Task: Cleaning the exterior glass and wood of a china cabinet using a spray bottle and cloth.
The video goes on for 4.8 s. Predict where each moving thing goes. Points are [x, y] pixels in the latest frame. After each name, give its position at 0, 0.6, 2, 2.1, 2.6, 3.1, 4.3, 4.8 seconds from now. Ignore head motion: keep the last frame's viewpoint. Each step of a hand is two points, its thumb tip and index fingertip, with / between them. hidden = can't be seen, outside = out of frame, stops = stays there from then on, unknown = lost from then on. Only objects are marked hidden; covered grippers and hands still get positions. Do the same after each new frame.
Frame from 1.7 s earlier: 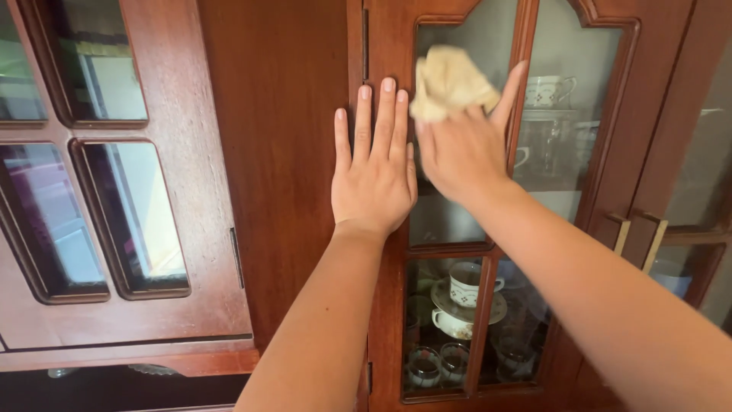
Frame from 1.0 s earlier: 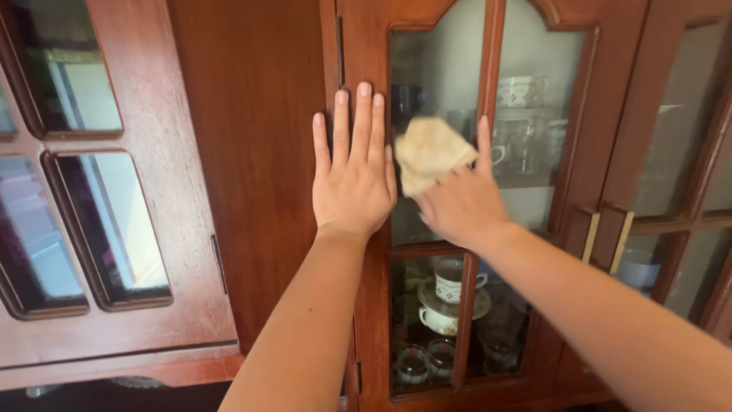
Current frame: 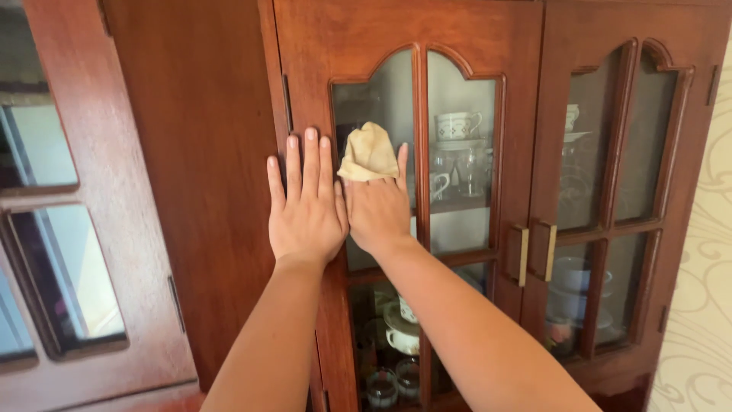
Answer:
beige cleaning cloth: [368, 154] [375, 166] [420, 138] [440, 116] [268, 145] [420, 147] [414, 111] [393, 158]
left hand: [338, 188]/[321, 138] [344, 190]/[328, 141] [344, 167]/[324, 117] [342, 164]/[321, 114] [217, 137]/[196, 59] [215, 166]/[210, 93] [335, 162]/[315, 114] [334, 172]/[317, 125]
right hand: [347, 173]/[361, 174] [364, 194]/[363, 160] [400, 168]/[405, 167] [411, 142]/[420, 157] [256, 170]/[253, 125] [399, 154]/[408, 160] [379, 154]/[397, 142] [380, 200]/[387, 170]

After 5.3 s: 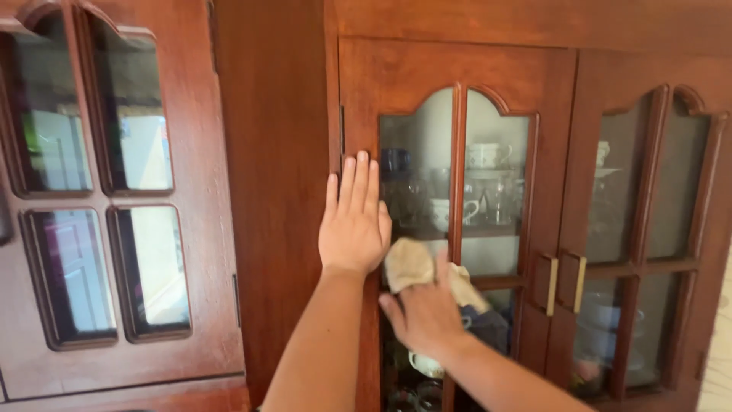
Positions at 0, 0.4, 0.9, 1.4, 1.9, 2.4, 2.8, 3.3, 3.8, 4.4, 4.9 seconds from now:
beige cleaning cloth: [413, 267] [413, 162] [455, 130] [427, 226] [433, 236] [447, 280] [454, 296] [485, 287] [415, 289] [405, 307] [406, 308]
left hand: [379, 203]/[369, 157] [378, 205]/[367, 159] [380, 205]/[368, 161] [378, 207]/[368, 163] [378, 211]/[368, 167] [376, 217]/[368, 171] [381, 242]/[369, 200] [382, 256]/[371, 215] [378, 254]/[366, 213] [376, 258]/[364, 217] [374, 260]/[363, 218]
right hand: [383, 281]/[403, 255] [384, 188]/[402, 181] [427, 162]/[440, 163] [400, 254]/[413, 241] [415, 262]/[419, 243] [439, 293]/[424, 273] [435, 314]/[439, 281] [463, 299]/[474, 278] [395, 299]/[401, 290] [405, 322]/[401, 299] [385, 326]/[392, 301]

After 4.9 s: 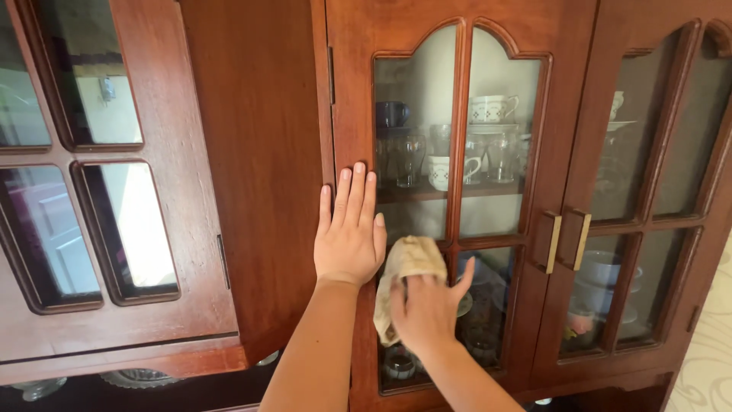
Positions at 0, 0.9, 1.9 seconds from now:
beige cleaning cloth: [409, 268] [507, 266] [431, 260]
left hand: [378, 218]/[368, 174] [377, 222]/[368, 178] [360, 219]/[356, 178]
right hand: [388, 285]/[396, 261] [491, 278]/[499, 259] [412, 299]/[414, 278]

